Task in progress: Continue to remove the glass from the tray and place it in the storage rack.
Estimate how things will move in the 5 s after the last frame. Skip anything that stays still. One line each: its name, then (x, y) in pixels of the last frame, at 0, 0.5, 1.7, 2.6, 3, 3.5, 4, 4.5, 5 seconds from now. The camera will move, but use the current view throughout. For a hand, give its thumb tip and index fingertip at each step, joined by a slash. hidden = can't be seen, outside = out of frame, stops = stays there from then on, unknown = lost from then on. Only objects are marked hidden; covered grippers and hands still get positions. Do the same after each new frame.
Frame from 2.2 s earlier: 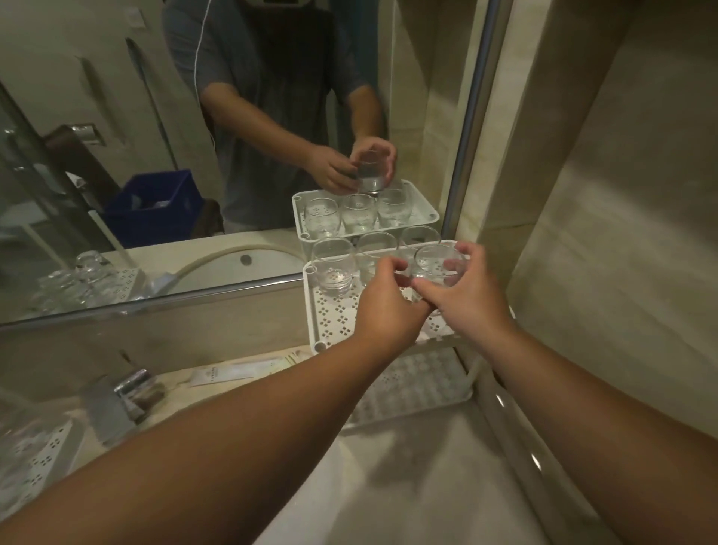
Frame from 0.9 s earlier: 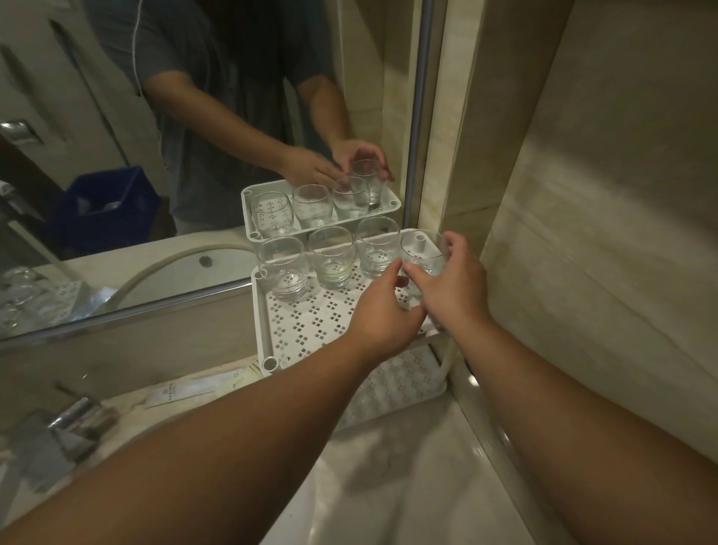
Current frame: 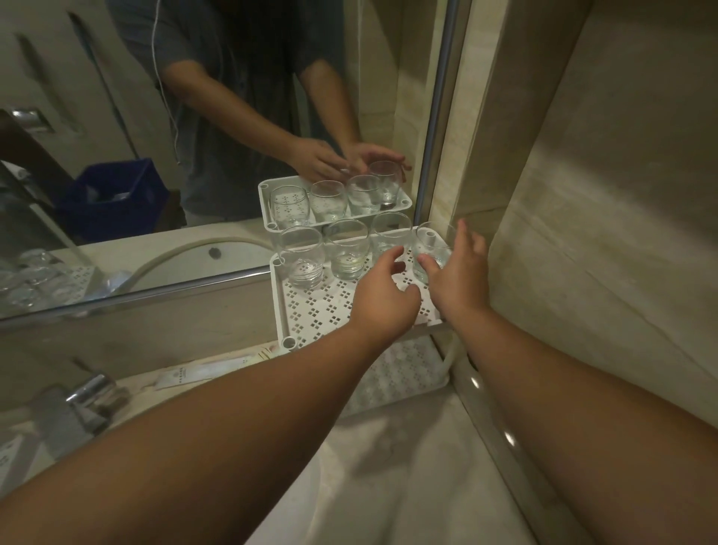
left hand: (412, 286)/(400, 243) (288, 286)/(276, 238) outside outside outside outside outside outside outside
right hand: (420, 252)/(463, 218) (318, 250)/(340, 209) outside outside outside outside outside outside outside

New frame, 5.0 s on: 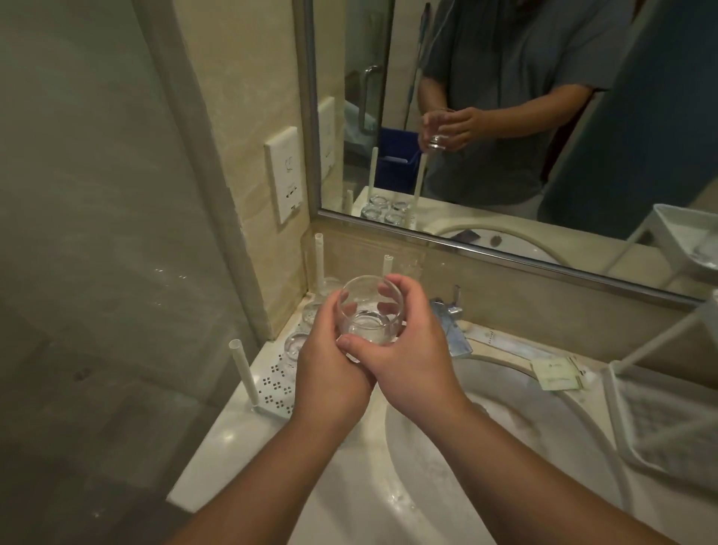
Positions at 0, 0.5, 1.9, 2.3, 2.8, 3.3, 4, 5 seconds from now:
clear drinking glass: (369, 314) (576, 316) outside outside outside outside outside hidden
left hand: (379, 348)/(355, 290) (563, 354)/(553, 287) outside outside outside outside (609, 332)/(594, 278) (324, 340)/(320, 320)
right hand: (334, 342)/(379, 277) (523, 339)/(577, 279) outside outside outside outside (638, 329)/(664, 282) (341, 354)/(335, 327)

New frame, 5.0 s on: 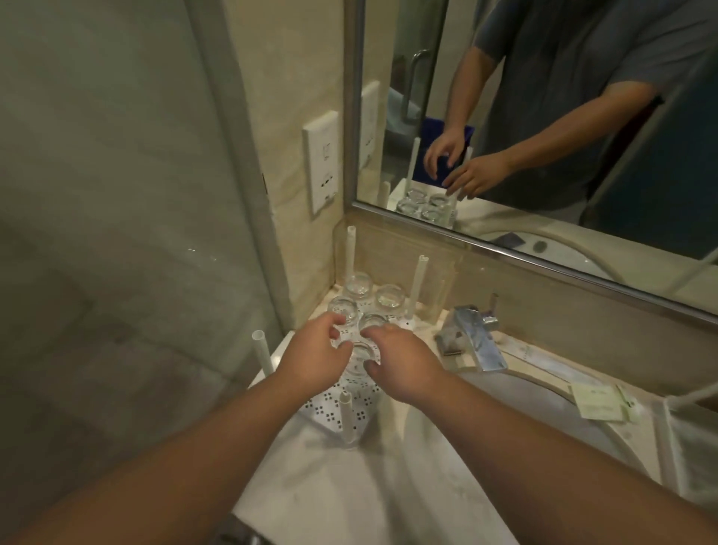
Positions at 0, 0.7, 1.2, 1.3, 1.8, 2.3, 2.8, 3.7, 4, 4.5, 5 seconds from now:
clear drinking glass: (359, 358) (352, 366) (358, 370) (362, 361) (358, 311) (350, 297) (369, 287) (392, 285) (432, 289) (607, 331) outside
left hand: (348, 340)/(346, 318) (343, 376)/(348, 358) (343, 376)/(345, 364) (341, 375)/(344, 365) (326, 326)/(345, 349) (320, 264)/(376, 324) (371, 256)/(375, 282) (412, 312)/(387, 250) (461, 322)/(428, 253) (661, 380)/(610, 287) outside
right hand: (365, 356)/(360, 326) (345, 386)/(351, 352) (350, 385)/(349, 350) (353, 377)/(351, 340) (342, 331)/(345, 285) (348, 327)/(343, 278) (348, 338)/(387, 288) (373, 318)/(398, 277) (412, 323)/(442, 275) (588, 370)/(611, 317) outside

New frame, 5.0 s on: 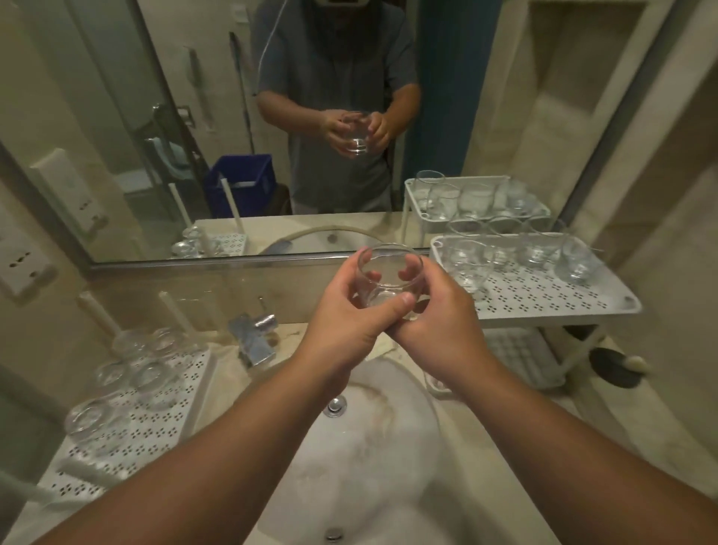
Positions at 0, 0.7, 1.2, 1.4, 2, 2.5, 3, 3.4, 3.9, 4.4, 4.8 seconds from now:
clear drinking glass: (389, 280) (547, 262) (534, 266) (523, 267) (515, 264) (520, 263) (514, 268) stops
clear drinking glass: (92, 424) (92, 424) (92, 424) (92, 424) (92, 424) (92, 424) (92, 424) (92, 424) (92, 424) (101, 414) (108, 406)
left hand: (415, 301)/(381, 248) (566, 271)/(523, 247) (550, 285)/(522, 260) (533, 289)/(507, 269) (539, 297)/(505, 280) (540, 298)/(506, 276) (494, 288)/(486, 258) (334, 289)/(329, 260) (114, 332)/(88, 308) (77, 386)/(62, 366) (102, 415)/(86, 388)
right hand: (372, 314)/(390, 264) (521, 282)/(552, 237) (516, 283)/(543, 251) (509, 283)/(533, 251) (503, 277)/(531, 249) (505, 277)/(538, 237) (503, 250)/(526, 215) (352, 250)/(366, 212) (155, 313)/(160, 273) (81, 363)/(71, 330) (109, 391)/(90, 376)

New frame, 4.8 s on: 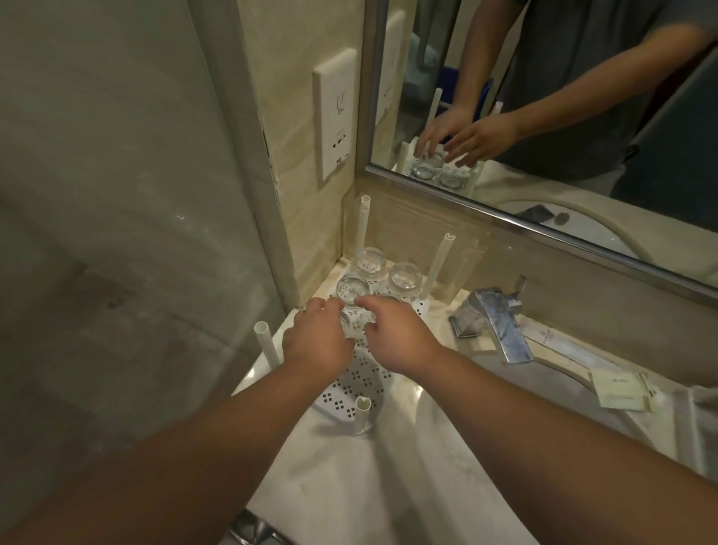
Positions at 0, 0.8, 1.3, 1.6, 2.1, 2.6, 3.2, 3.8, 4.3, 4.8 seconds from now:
clear drinking glass: (346, 323) (349, 320) (367, 302) (376, 306) (392, 291) (412, 291) (512, 321) outside outside outside
left hand: (350, 335)/(340, 299) (355, 333)/(360, 297) (383, 312)/(384, 263) (389, 315)/(390, 261) (397, 331)/(382, 238) (410, 330)/(411, 258) (508, 365)/(508, 284) outside outside outside
right hand: (371, 320)/(354, 294) (374, 335)/(374, 314) (403, 308)/(366, 338) (404, 294)/(354, 312) (389, 273)/(413, 267) (367, 315)/(445, 231) (457, 339)/(535, 269) outside outside outside

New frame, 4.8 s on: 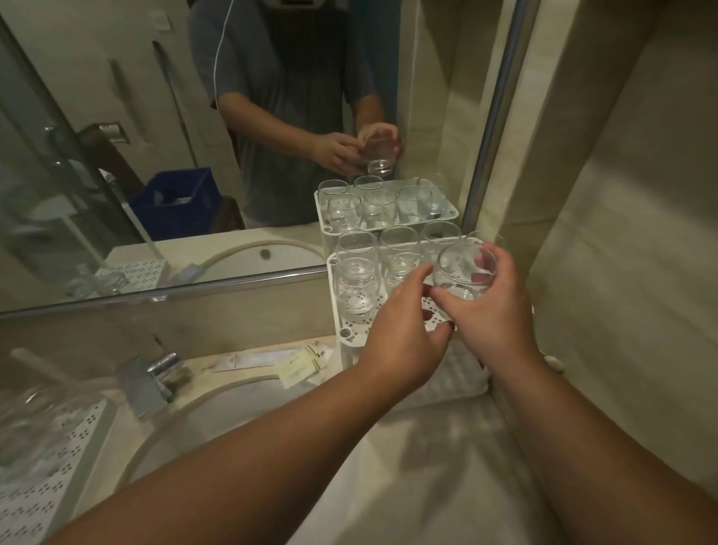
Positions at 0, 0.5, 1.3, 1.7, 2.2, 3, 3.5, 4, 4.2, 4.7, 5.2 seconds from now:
clear drinking glass: (463, 274) (467, 278) (456, 276) (453, 275) (452, 275) (367, 306) hidden hidden hidden hidden hidden
clear drinking glass: (14, 447) (14, 447) (14, 447) (14, 447) (14, 447) (14, 447) (14, 447) (14, 447) (14, 447) (10, 463) outside
left hand: (453, 319)/(432, 259) (458, 322)/(440, 272) (449, 325)/(439, 274) (450, 324)/(438, 272) (446, 328)/(442, 281) (178, 345)/(174, 300) outside outside outside outside outside
right hand: (428, 287)/(480, 242) (436, 290)/(479, 254) (436, 287)/(477, 251) (439, 289)/(472, 250) (439, 296)/(477, 247) (210, 330)/(211, 270) outside outside outside outside outside

